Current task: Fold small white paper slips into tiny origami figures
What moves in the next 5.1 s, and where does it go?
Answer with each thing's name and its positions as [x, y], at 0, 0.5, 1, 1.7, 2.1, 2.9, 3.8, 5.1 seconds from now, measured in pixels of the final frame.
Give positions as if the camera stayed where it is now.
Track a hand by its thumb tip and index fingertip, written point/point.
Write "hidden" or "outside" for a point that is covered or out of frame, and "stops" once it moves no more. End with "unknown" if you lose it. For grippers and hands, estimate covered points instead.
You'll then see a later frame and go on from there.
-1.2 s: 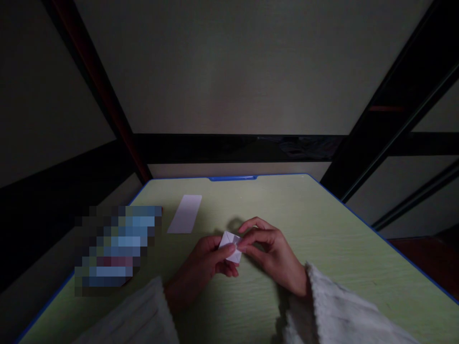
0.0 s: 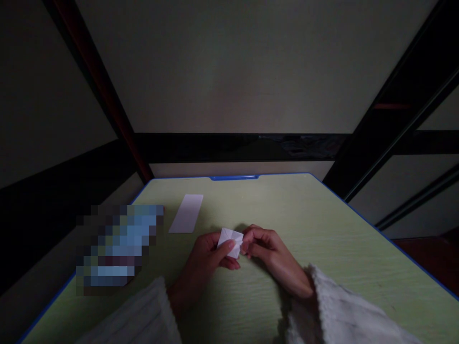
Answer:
folded white origami paper: [230, 243] [231, 241] [229, 242] [234, 247] [235, 249] [235, 250] [235, 245] [233, 252]
left hand: [238, 241]/[240, 247] [238, 242]/[242, 243] [237, 241]/[239, 247] [240, 245]/[243, 249] [241, 246]/[244, 250] [242, 247]/[240, 256] [239, 245]/[240, 253] [235, 251]/[235, 260]
right hand: [245, 248]/[245, 253] [241, 247]/[244, 256] [241, 248]/[245, 254] [244, 250]/[249, 257] [238, 248]/[246, 261] [240, 248]/[242, 238] [244, 242]/[242, 239] [239, 248]/[237, 249]

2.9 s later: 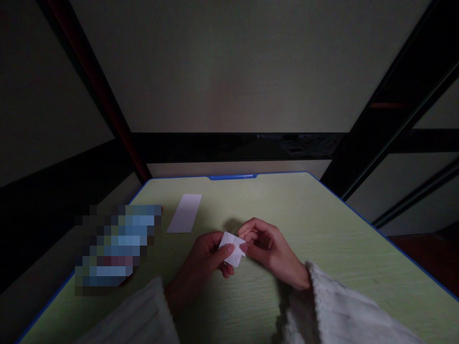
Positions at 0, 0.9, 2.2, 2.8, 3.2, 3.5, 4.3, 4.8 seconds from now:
folded white origami paper: [232, 248] [233, 244] [231, 251] [234, 253] [237, 253] [238, 253] [236, 258] [233, 251]
left hand: [240, 245]/[237, 254] [237, 243]/[238, 252] [233, 249]/[233, 258] [238, 245]/[239, 257] [240, 247]/[240, 260] [241, 247]/[242, 258] [243, 251]/[242, 265] [238, 246]/[239, 256]
right hand: [238, 246]/[240, 237] [242, 241]/[240, 237] [237, 246]/[235, 247] [238, 242]/[240, 248] [239, 238]/[242, 247] [239, 239]/[240, 246] [234, 249]/[244, 255] [238, 239]/[245, 251]

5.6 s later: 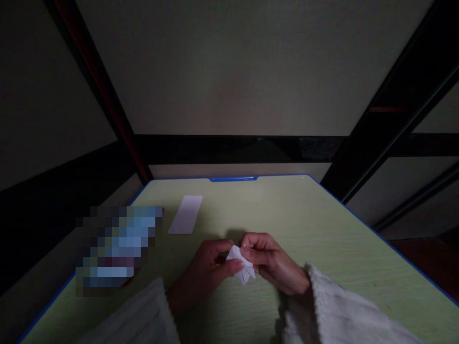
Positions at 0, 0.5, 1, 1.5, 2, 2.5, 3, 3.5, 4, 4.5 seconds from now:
folded white origami paper: [242, 264] [237, 257] [234, 236] [234, 242] [234, 244] [231, 247] stops
left hand: [244, 262]/[241, 268] [242, 257]/[240, 261] [233, 238]/[234, 241] [239, 246]/[236, 251] stops
right hand: [241, 248]/[247, 258] [240, 253]/[246, 263] [236, 246]/[243, 254] [235, 248]/[247, 247] [238, 244]/[244, 242] [239, 245]/[241, 249] [238, 247]/[236, 250] [237, 253]/[246, 249] [241, 245]/[246, 250] [235, 247]/[243, 254]

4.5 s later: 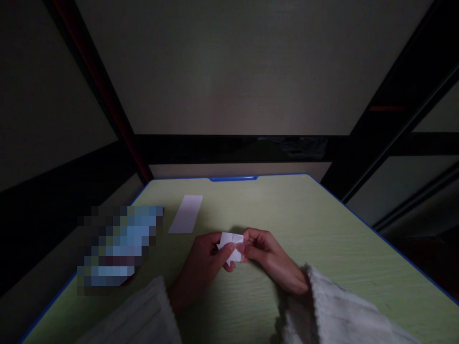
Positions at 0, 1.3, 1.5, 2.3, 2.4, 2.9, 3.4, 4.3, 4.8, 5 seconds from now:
left hand: [237, 245]/[239, 250] [239, 247]/[239, 249] [236, 241]/[237, 247] [235, 251]/[234, 261] [236, 250]/[236, 259] [238, 247]/[235, 258] [236, 244]/[234, 257] [240, 252]/[238, 260] [235, 242]/[234, 247] [236, 244]/[234, 252]
right hand: [235, 247]/[243, 253] [240, 245]/[236, 239] [241, 242]/[235, 232] [236, 247]/[239, 250] [237, 246]/[239, 248] [238, 242]/[240, 246] [236, 241]/[242, 244] [240, 249]/[241, 256] stops

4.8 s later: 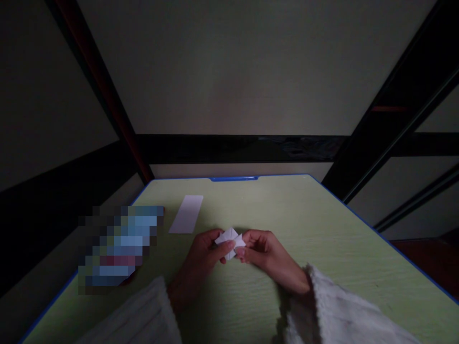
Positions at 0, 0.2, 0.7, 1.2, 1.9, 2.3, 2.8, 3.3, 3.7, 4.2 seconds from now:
folded white origami paper: [230, 243] [231, 245] [244, 225] [229, 240] [233, 247] [233, 248] [232, 245] [236, 239] [233, 239] [232, 236]
left hand: [236, 242]/[235, 248] [237, 245]/[235, 253] [236, 241]/[239, 241] [231, 239]/[234, 237] [235, 247]/[237, 242] [235, 248]/[236, 241] [237, 246]/[237, 241] [241, 249]/[238, 237] [239, 249]/[237, 242] [237, 245]/[231, 234]
right hand: [234, 252]/[241, 255] [235, 251]/[242, 258] [255, 234]/[253, 237] [250, 244]/[236, 247] [235, 264]/[228, 264] [234, 265]/[232, 269] [233, 250]/[237, 255] [239, 241]/[242, 248] [238, 241]/[238, 249] [235, 249]/[245, 249]

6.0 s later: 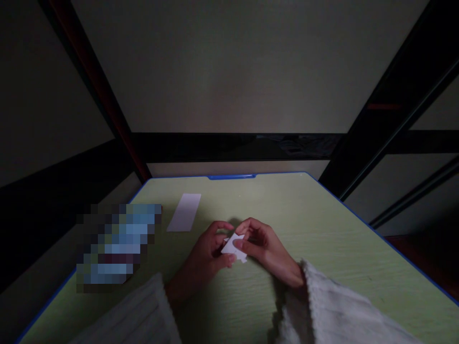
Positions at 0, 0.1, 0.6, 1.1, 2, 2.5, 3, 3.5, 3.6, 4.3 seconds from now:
left hand: [239, 257]/[232, 231] [240, 261]/[233, 234] [231, 240]/[226, 240] [233, 243]/[231, 242] [234, 244]/[242, 243] [234, 245]/[241, 253] [233, 242]/[232, 242] [229, 244]/[235, 248] stops
right hand: [233, 245]/[238, 236] [230, 252]/[235, 246] [234, 239]/[236, 243] [239, 233]/[241, 242] [242, 231]/[242, 239] [245, 230]/[243, 238] [237, 238]/[240, 241] [242, 230]/[240, 238] stops

